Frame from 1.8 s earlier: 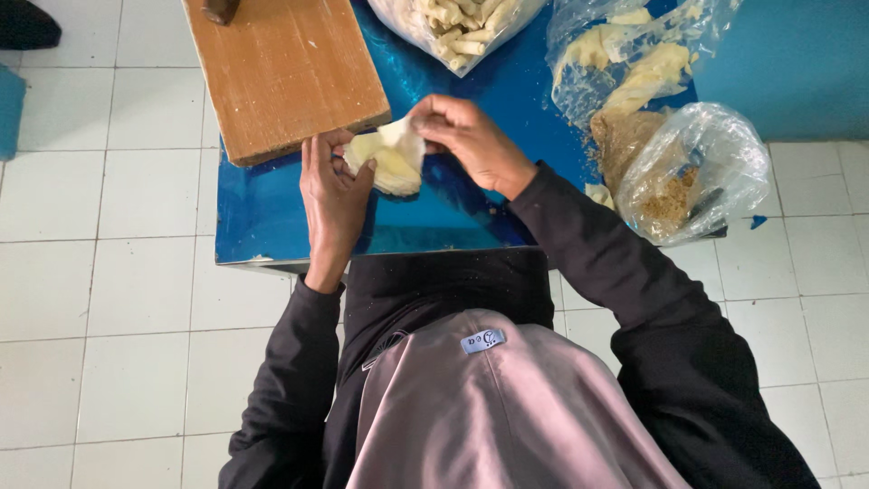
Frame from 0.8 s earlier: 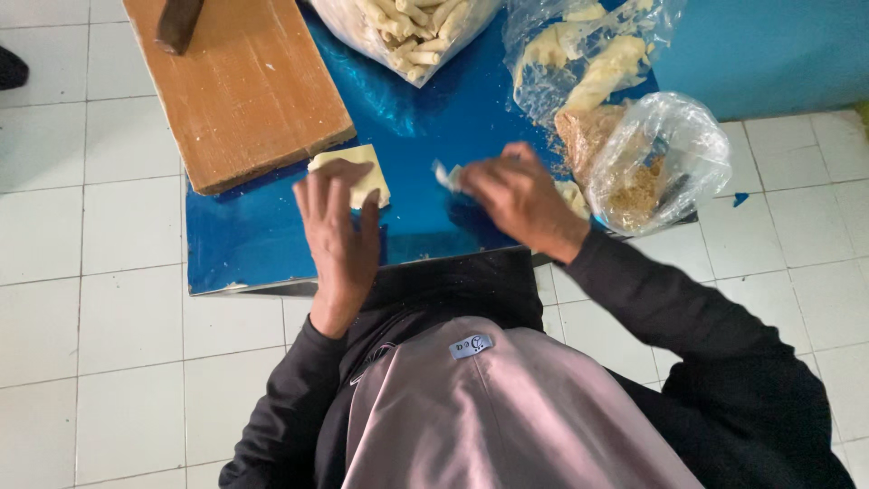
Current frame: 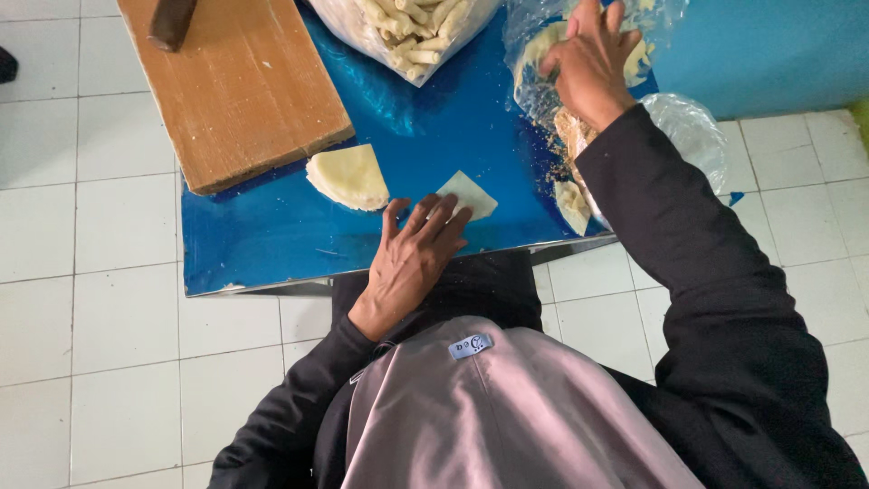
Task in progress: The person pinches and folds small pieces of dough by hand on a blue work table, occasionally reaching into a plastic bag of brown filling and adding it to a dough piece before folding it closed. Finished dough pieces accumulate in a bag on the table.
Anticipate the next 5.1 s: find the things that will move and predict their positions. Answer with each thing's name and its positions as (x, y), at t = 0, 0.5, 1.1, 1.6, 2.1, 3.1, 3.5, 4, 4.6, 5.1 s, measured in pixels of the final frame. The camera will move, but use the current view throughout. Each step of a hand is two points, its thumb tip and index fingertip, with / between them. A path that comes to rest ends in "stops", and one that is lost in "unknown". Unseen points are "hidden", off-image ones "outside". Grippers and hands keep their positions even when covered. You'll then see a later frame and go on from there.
left hand: (461, 244)/(467, 205) (458, 248)/(459, 209) (454, 244)/(456, 208) (432, 215)/(419, 202) (433, 208)/(434, 195) (454, 217)/(452, 191) (450, 206)/(448, 186) (457, 223)/(461, 204) (450, 204)/(456, 198) (456, 207)/(453, 195)
right hand: (563, 65)/(540, 68) (502, 189)/(468, 172) (597, 155)/(565, 149) (644, 172)/(644, 177) (650, 151)/(655, 157) (518, 237)/(476, 219) (508, 235)/(487, 214) (481, 214)/(479, 205) (470, 206)/(468, 196) (464, 206)/(467, 202)

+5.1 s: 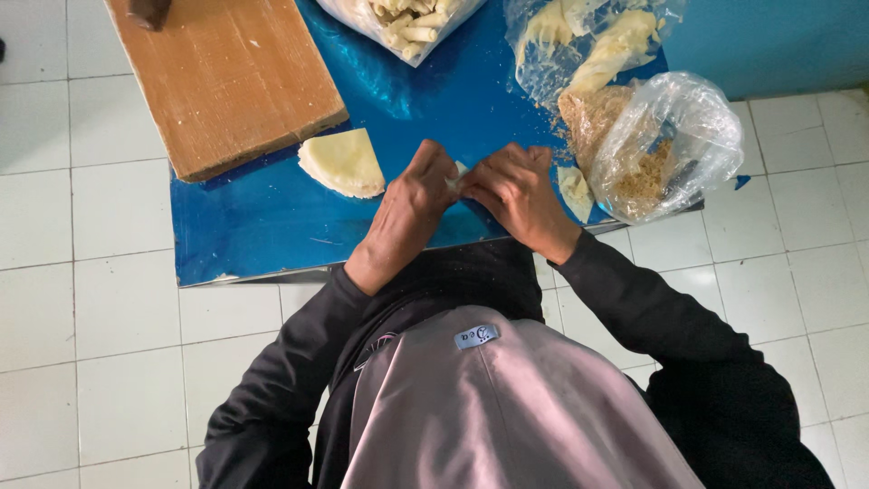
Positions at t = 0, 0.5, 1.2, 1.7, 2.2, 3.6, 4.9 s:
thin pale dough wrapper: (456, 178) (457, 175) (459, 169) (454, 156) hidden hidden hidden
thin pale dough wrapper: hidden hidden hidden hidden hidden (361, 146) (452, 177)
left hand: (455, 193)/(452, 180) (452, 186)/(454, 177) (448, 177)/(451, 160) (403, 178)/(416, 143) (303, 176)/(295, 154) (353, 154)/(340, 151) (378, 183)/(358, 151)
right hand: (463, 192)/(467, 187) (463, 189)/(471, 180) (477, 175)/(467, 161) (467, 168)/(464, 154) (409, 30)/(412, 9) (384, 142)/(384, 149) (555, 29)/(551, 27)

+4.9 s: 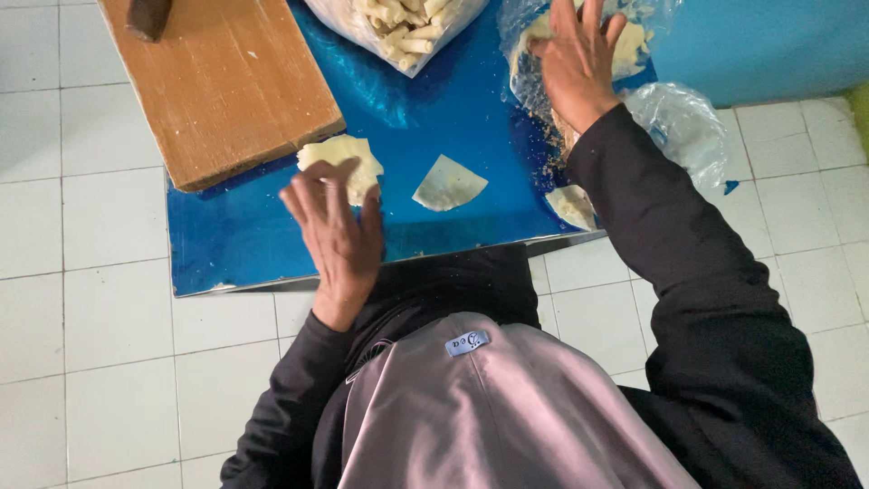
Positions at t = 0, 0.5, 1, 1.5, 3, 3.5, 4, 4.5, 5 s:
left hand: (374, 192)/(355, 159) (446, 240)/(443, 198) (443, 231)/(437, 197) (426, 200)/(415, 188) (434, 178)/(427, 157) (444, 204)/(437, 169) (434, 189)/(437, 167) (446, 204)/(446, 186) (440, 173)/(442, 170)
right hand: (547, 40)/(543, 38) (509, 154)/(457, 155) (489, 181)/(442, 166) (505, 153)/(471, 151) (458, 189)/(443, 180) (511, 202)/(453, 202) (495, 208)/(477, 187) (468, 195)/(466, 184) (461, 176)/(458, 171)

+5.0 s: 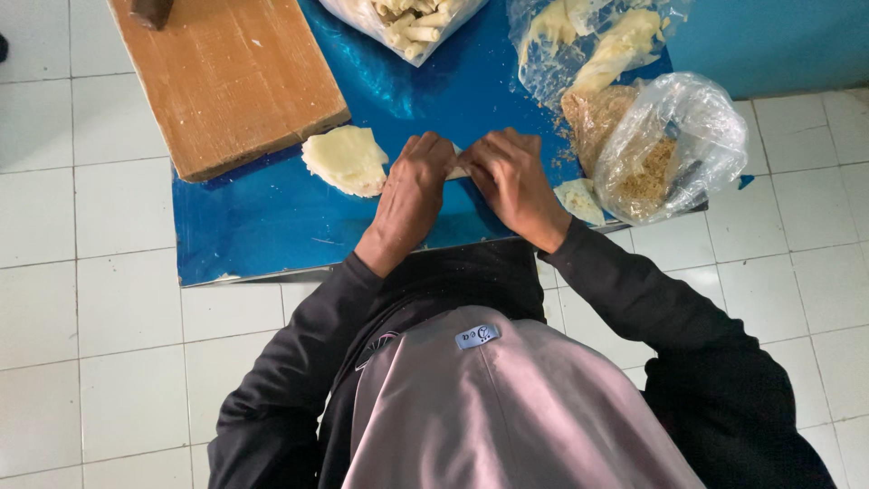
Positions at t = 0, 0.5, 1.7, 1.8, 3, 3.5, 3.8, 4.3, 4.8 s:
thin pale dough wrapper: hidden hidden hidden hidden (348, 151) (341, 149) (451, 125) (461, 180) (464, 180)
left hand: (446, 165)/(448, 162) (453, 175)/(445, 172) (441, 174)/(443, 155) (439, 169)/(442, 152) (297, 151)/(296, 134) (316, 159)/(305, 137) (362, 168)/(356, 135) (442, 217)/(443, 186) (447, 221)/(447, 186)
right hand: (467, 168)/(465, 163) (459, 184)/(460, 177) (459, 160)/(458, 151) (463, 158)/(458, 147) unknown

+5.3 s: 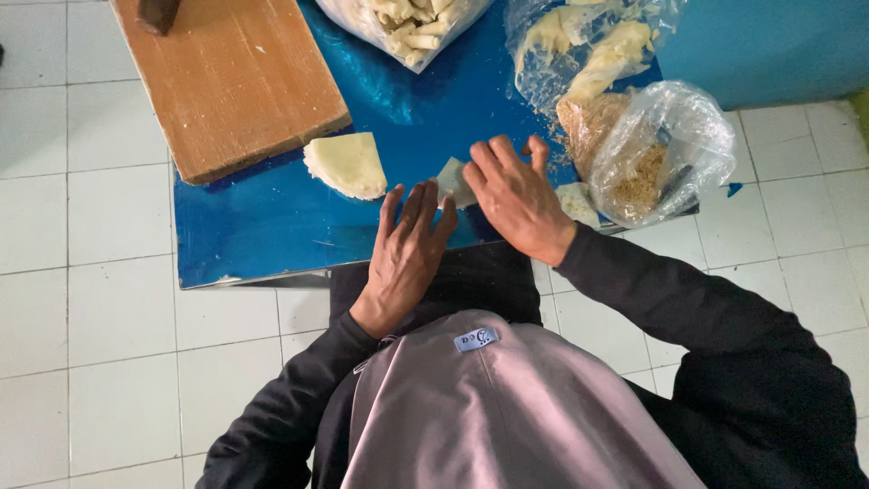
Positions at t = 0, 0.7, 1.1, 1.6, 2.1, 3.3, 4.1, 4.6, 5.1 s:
left hand: (437, 231)/(446, 197) (451, 234)/(454, 200) (448, 233)/(454, 199) (451, 239)/(450, 204) (458, 242)/(444, 195) (423, 204)/(423, 198) (436, 188)/(432, 176) (454, 215)/(448, 180) (445, 196)/(450, 176)
right hand: (484, 179)/(478, 177) (483, 171)/(469, 152) (586, 122)/(607, 134) (562, 59)/(555, 66) (511, 167)/(463, 165) (654, 160)/(647, 166) (490, 177)/(494, 175) (512, 219)/(462, 206) (513, 222)/(476, 213)

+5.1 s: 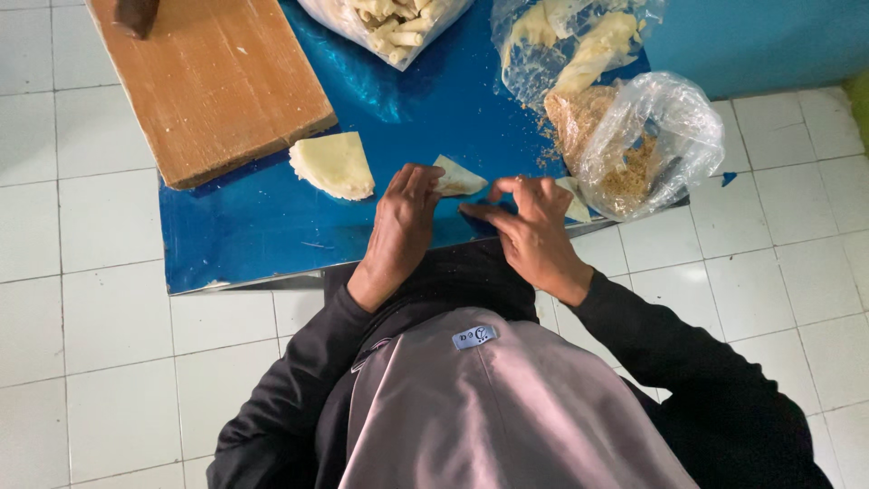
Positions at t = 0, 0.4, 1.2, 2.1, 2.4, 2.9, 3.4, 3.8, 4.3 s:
thin pale dough wrapper: (456, 179) (450, 180) (447, 176) (447, 171) (448, 166) (439, 154) hidden hidden hidden
left hand: (436, 194)/(440, 174) (435, 196)/(449, 183) (439, 190)/(444, 184) (441, 183)/(444, 171) (435, 172)/(435, 168) (431, 170)/(429, 169) (431, 162)/(416, 170) (298, 166)/(295, 155) (333, 173)/(303, 148)
right hand: (505, 218)/(467, 210) (471, 204)/(467, 184) (461, 190)/(457, 185) (453, 181)/(458, 174) (460, 174)/(456, 164) (452, 161)/(442, 147) outside/(450, 15) (343, 169)/(339, 152) (347, 144)/(344, 132)

